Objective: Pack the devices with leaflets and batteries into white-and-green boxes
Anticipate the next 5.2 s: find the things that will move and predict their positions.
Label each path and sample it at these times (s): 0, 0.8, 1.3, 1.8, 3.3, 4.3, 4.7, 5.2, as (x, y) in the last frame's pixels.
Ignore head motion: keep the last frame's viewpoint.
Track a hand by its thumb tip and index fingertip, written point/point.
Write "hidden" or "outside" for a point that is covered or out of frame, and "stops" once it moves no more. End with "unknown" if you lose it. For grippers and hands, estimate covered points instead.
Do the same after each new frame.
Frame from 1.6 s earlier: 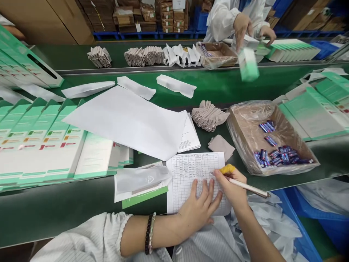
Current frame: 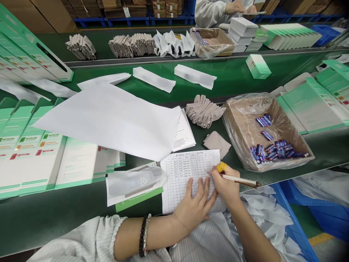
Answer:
stapled paper forms: (191, 181) (191, 181) (191, 181) (191, 181) (191, 181) (194, 186) (201, 208) (215, 223)
white pen: (238, 180) (237, 180) (238, 179) (238, 179) (240, 179) (244, 187) (276, 211) (334, 246)
left hand: (210, 217)/(217, 190) (210, 216)/(217, 190) (209, 216)/(217, 190) (209, 216)/(216, 190) (210, 216)/(217, 190) (139, 169)/(129, 148) (129, 176)/(135, 150) (160, 232)/(185, 230)
right hand: (214, 167)/(217, 178) (214, 167)/(217, 178) (215, 167)/(217, 177) (215, 167)/(217, 178) (217, 168)/(218, 178) (216, 162)/(215, 165) (245, 168)/(239, 167) (272, 188)/(267, 172)

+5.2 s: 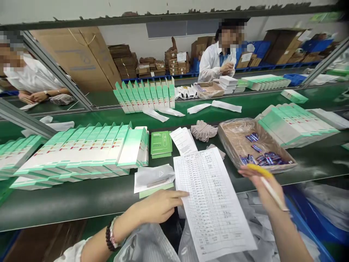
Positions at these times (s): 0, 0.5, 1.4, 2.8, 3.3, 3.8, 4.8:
stapled paper forms: (210, 200) (206, 202) (212, 163) (317, 118) outside hidden hidden
white pen: (271, 191) (230, 197) hidden hidden (335, 112) hidden hidden
bagged device with leaflets: (154, 179) (154, 179) (154, 179) (154, 179) (154, 179) (152, 180) (161, 194)
left hand: (172, 205)/(189, 207) (178, 162)/(181, 151) (183, 133)/(185, 130) (314, 112)/(311, 115) unknown
right hand: (251, 176)/(247, 166) (222, 191)/(219, 178) unknown

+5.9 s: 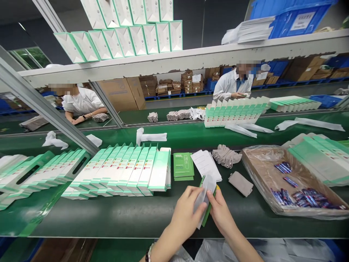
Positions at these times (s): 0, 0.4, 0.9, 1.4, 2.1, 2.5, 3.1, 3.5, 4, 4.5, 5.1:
bagged device with leaflets: (204, 199) (196, 192) (196, 181) (198, 185) (197, 193) (200, 193) (212, 189) (234, 174) (222, 170) (203, 178) (201, 179)
white-and-green box: (85, 172) (85, 172) (85, 172) (85, 172) (86, 173) (90, 169) (192, 187) (199, 196) (200, 191) (201, 187) (203, 183)
left hand: (201, 201)/(203, 187) (192, 179)/(198, 180) (200, 190)/(192, 170) (189, 193)/(186, 172) (102, 162)/(91, 167) (93, 161)/(83, 166) (195, 217)/(181, 177) (201, 202)/(200, 183) (203, 195)/(200, 178) (214, 198)/(208, 178) (212, 192)/(206, 173)
right hand: (209, 189)/(206, 181) (204, 182)/(201, 171) (201, 179)/(200, 172) (201, 175)/(201, 170) (201, 178)/(201, 174) (204, 179)/(203, 176) (217, 176)/(215, 170) (244, 162)/(239, 159) (222, 167)/(227, 159) (206, 195)/(204, 167) (206, 190)/(202, 183)

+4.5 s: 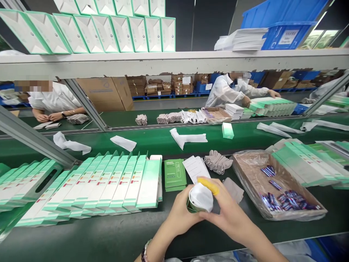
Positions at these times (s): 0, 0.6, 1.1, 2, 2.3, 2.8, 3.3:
bagged device with leaflets: (201, 198) (197, 199) (198, 200) (199, 207) (197, 203) (196, 201) hidden
white-and-green box: (196, 204) (199, 197) (201, 199) (199, 207) (196, 203) (195, 199) (201, 205)
blue battery pack: hidden hidden hidden (264, 170) (203, 198) (200, 201) hidden
left hand: (212, 218)/(203, 193) (208, 209)/(202, 187) (202, 208)/(195, 189) (206, 217)/(199, 198) (205, 214)/(197, 193) (189, 204)/(195, 188) (200, 225)/(199, 211)
right hand: (202, 216)/(200, 182) (203, 209)/(198, 200) (252, 172)/(249, 165) (262, 168)/(263, 169) (215, 199)/(210, 195) (206, 201)/(203, 187) (210, 202)/(202, 198)

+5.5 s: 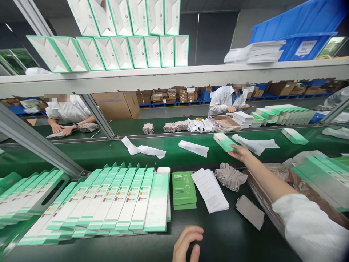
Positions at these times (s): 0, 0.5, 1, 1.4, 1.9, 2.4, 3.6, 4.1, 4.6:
white-and-green box: (225, 143) (289, 138) stops
green leaflet: (184, 188) (184, 188) (184, 197) (194, 247) (199, 250) (199, 248) (215, 246) (216, 247) (205, 235)
white leaflet: (210, 190) (210, 190) (210, 190) (210, 190) (211, 191) (204, 233) (208, 251) (209, 252) (211, 242)
grey cloth pouch: (250, 212) (250, 212) (250, 212) (250, 212) (250, 212) (250, 212) (247, 208) (248, 209) (210, 237)
right hand: (229, 138)/(229, 139) (208, 155)/(206, 152) (194, 226)/(190, 224) (215, 213)/(207, 203) (223, 210)/(220, 210) (219, 255)/(215, 253) (247, 212)/(246, 204) (253, 209)/(251, 207) (214, 228)/(213, 216)

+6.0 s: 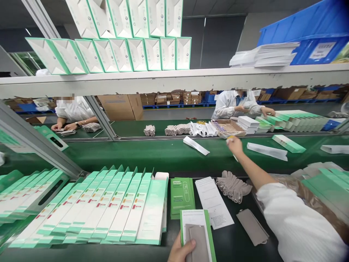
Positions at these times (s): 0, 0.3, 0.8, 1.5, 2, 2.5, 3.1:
green leaflet: (202, 236) (209, 250) outside outside (194, 252) (197, 242) (205, 250)
white leaflet: (195, 233) (200, 248) outside outside (195, 258) hidden hidden
grey cloth pouch: (197, 243) (202, 261) outside outside hidden hidden hidden
device in white bag: (229, 160) (246, 192) hidden outside outside outside hidden
left hand: (195, 238)/(195, 227) (197, 254)/(200, 231) outside outside/(193, 241) (193, 235)/(192, 220) (209, 261)/(191, 217) outside/(196, 250)

